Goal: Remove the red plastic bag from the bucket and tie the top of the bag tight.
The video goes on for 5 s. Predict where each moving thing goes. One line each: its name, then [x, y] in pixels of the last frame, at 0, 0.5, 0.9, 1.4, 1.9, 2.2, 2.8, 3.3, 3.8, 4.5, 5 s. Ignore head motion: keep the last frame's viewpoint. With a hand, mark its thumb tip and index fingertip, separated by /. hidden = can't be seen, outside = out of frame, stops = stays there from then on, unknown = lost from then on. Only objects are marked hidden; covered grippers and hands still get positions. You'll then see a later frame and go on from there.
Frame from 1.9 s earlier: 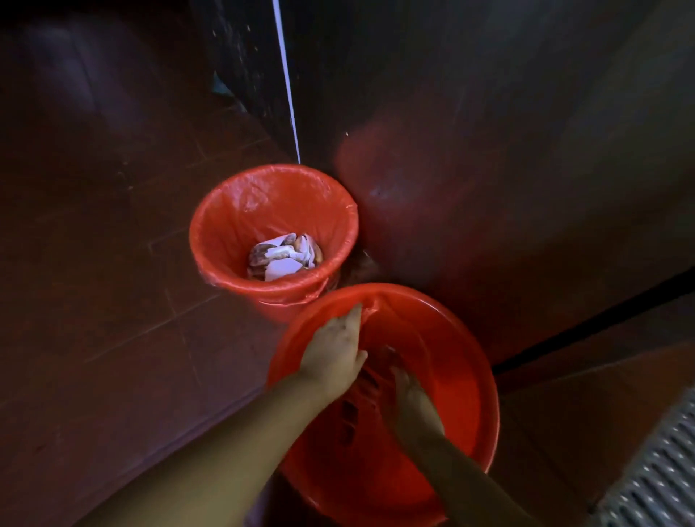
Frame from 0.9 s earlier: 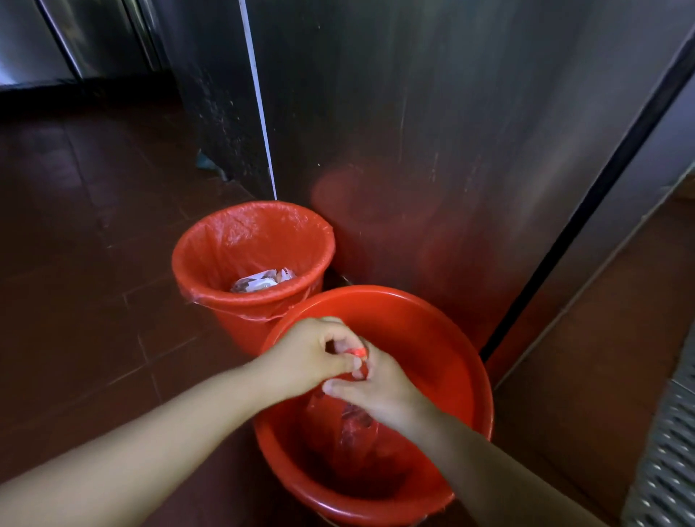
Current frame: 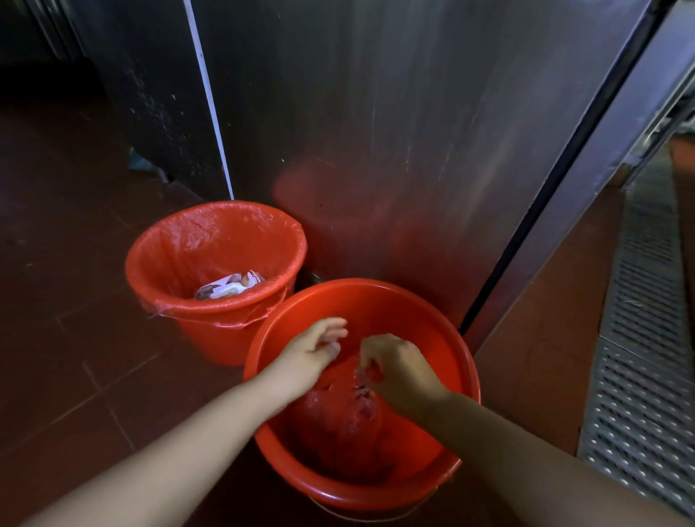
red plastic bag of food scraps: [345, 418] [351, 419] [350, 419] [363, 352] [357, 413] [374, 409] [361, 416] [349, 421] [356, 411] [357, 429] [371, 423]
left hand: [336, 347]/[346, 328] [364, 357]/[372, 358] [307, 344]/[307, 350] [333, 241]/[332, 256] [308, 306]/[308, 319] [397, 310]/[406, 326] [328, 282]/[326, 283] [316, 301]/[320, 302] [316, 336]/[316, 353] [368, 367]/[374, 365] [378, 353]/[375, 354]
right hand: [362, 361]/[364, 372] [370, 358]/[390, 359] [402, 369]/[411, 381] [452, 244]/[462, 271] [445, 274]/[444, 314] [417, 252]/[408, 291] [370, 343]/[358, 336] [361, 344]/[364, 356] [361, 371]/[378, 362] [397, 357]/[396, 368] [390, 353]/[406, 358]

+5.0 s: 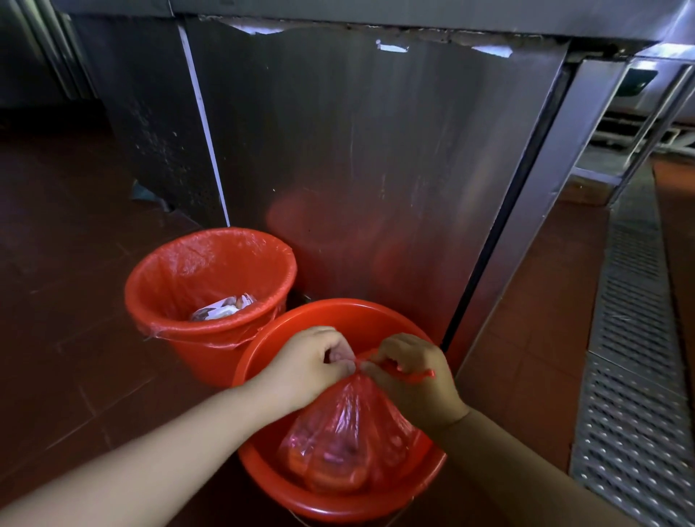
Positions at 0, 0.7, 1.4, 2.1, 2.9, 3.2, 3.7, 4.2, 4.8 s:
red plastic bag of food scraps: [347, 432] [373, 410] outside outside stops
red plastic bag of paper scraps: [214, 291] [214, 291] [214, 291] [195, 288] [111, 383] [93, 402] [122, 398] [112, 398] [126, 391]
smaller red bucket: [212, 300] [212, 300] [212, 300] [175, 293] [63, 379] [32, 406] stops
left hand: [353, 366]/[350, 366] [325, 334]/[326, 342] outside [34, 392]/[41, 370] [81, 446]/[82, 445] [86, 415]/[86, 423] outside [27, 393]/[22, 390] [68, 414]/[53, 387]
right hand: [363, 364]/[378, 369] [386, 329]/[394, 338] [173, 336]/[164, 341] [159, 337]/[164, 319] [169, 432]/[151, 421] [130, 386]/[121, 383] [206, 335]/[230, 339] [161, 336]/[170, 314] [156, 328]/[165, 335]

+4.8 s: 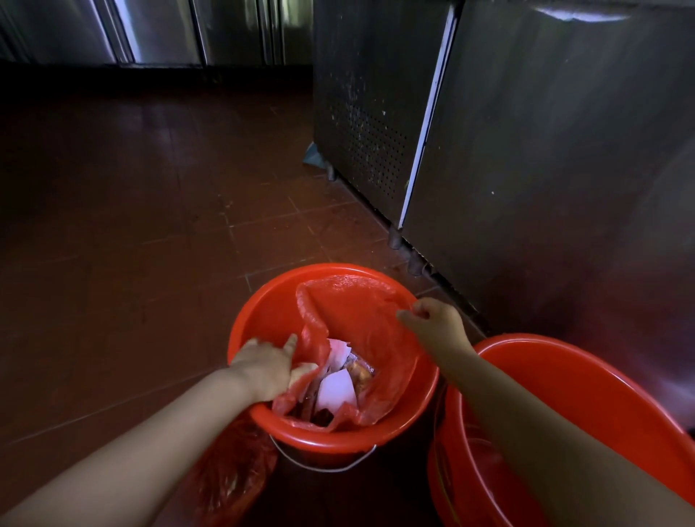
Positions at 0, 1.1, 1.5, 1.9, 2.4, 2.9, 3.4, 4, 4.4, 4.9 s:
red plastic bag of paper scraps: [345, 356] [337, 374] [344, 373] [342, 374] [346, 373] [339, 376] [336, 359] [329, 373] [333, 382] [327, 382]
left hand: [312, 362]/[293, 330] [342, 293]/[354, 270] [332, 301]/[332, 302] [329, 309]/[341, 301] [359, 313]/[354, 327] [280, 331]/[262, 329] [298, 240]/[278, 257] [204, 281]/[188, 297] [347, 287]/[362, 293] [284, 259]/[282, 265]
right hand: [397, 314]/[410, 325] [311, 322]/[315, 298] [353, 290]/[343, 303] [348, 322]/[348, 312] [360, 313]/[382, 317] [392, 328]/[405, 347] [403, 244]/[402, 264] [441, 274]/[443, 294] [347, 247]/[357, 273] [344, 335]/[337, 326]

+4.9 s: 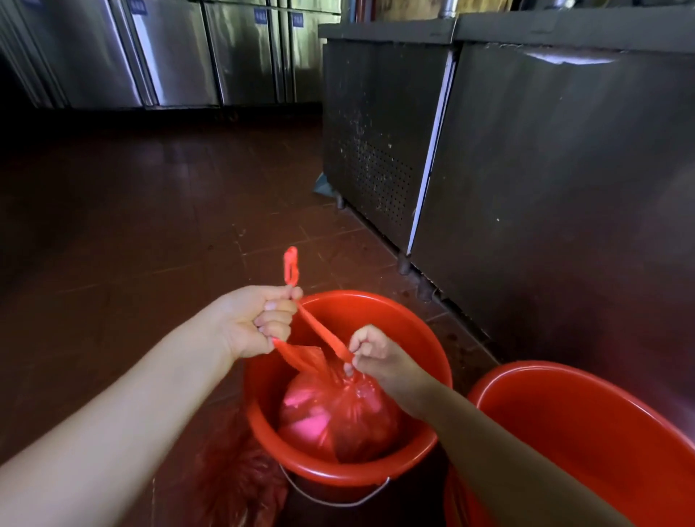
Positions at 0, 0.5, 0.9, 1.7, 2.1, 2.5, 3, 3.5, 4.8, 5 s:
red plastic bag of paper scraps: [339, 411] [341, 412] [340, 405] [354, 406] [363, 407] [348, 403] [342, 406] [347, 409] [46, 476] [52, 519]
left hand: [297, 289]/[295, 295] [271, 296]/[272, 297] [303, 334]/[317, 283] [350, 337]/[330, 349] [357, 341]/[357, 325] [339, 350]/[339, 354] [339, 353]/[353, 346] [313, 363]/[310, 364] outside outside
right hand: [355, 363]/[348, 354] [326, 372]/[341, 382] [347, 336]/[341, 348] [352, 332]/[354, 330] [357, 325]/[357, 318] [380, 343]/[377, 333] [356, 355]/[366, 359] [388, 376]/[396, 378] [121, 340]/[114, 347] [129, 415]/[122, 423]

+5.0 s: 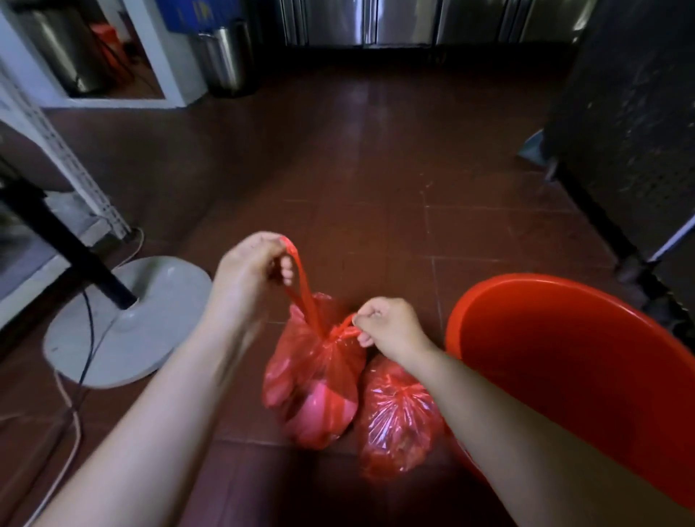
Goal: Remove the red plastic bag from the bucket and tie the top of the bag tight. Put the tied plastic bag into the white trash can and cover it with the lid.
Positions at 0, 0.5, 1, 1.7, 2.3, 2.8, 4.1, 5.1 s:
red plastic bag of food scraps: [397, 418] [397, 418] [399, 413] [408, 385] outside outside outside outside
red plastic bag of paper scraps: [315, 375] [329, 390] [328, 372] [340, 315] hidden hidden outside outside
left hand: [280, 246]/[286, 249] [354, 305]/[361, 306] [382, 321]/[389, 323] [270, 325]/[285, 316] outside outside outside outside
right hand: [357, 321]/[357, 326] [440, 343]/[427, 345] [444, 374]/[434, 375] [443, 375]/[442, 373] outside outside outside outside

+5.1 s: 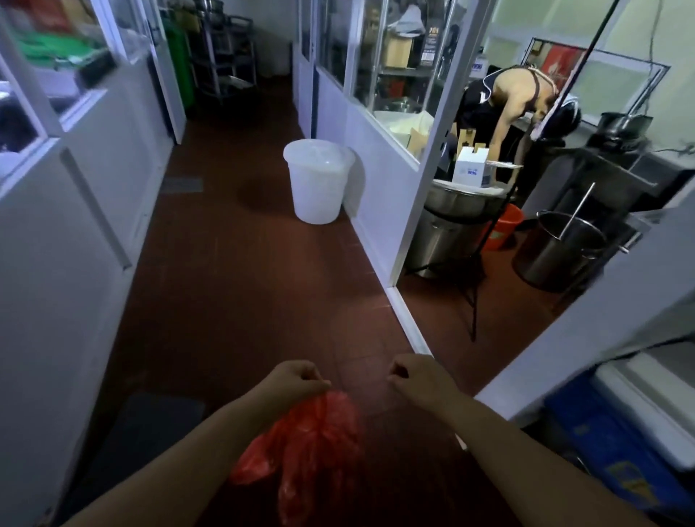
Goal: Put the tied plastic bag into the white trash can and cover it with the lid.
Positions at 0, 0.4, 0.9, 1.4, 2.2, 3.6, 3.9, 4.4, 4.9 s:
red plastic bag of food scraps: [326, 446] [325, 247] [311, 162] [300, 133] [278, 148] [283, 72] [305, 71] [320, 127] [311, 134]
red plastic bag of paper scraps: [269, 456] [292, 255] [291, 172] [290, 139] [269, 144] [268, 76] [294, 78] [308, 124] [305, 130]
round white trash can lid: [319, 154] [319, 154] [319, 154] [319, 154] [317, 154] [329, 122] [341, 112] [341, 126] [328, 132]
left hand: [330, 387]/[319, 393] [306, 232]/[301, 233] [302, 162]/[295, 160] [291, 138]/[287, 135] [273, 150]/[272, 148] [282, 73]/[282, 73] [302, 71]/[300, 72] [315, 128]/[316, 130] [302, 127]/[302, 128]
right hand: [390, 377]/[391, 381] [358, 233]/[358, 234] [337, 159]/[336, 160] [330, 133]/[329, 133] [304, 153]/[305, 152] [332, 84]/[332, 85] [343, 78]/[342, 78] [346, 97]/[343, 94] [332, 105]/[333, 106]

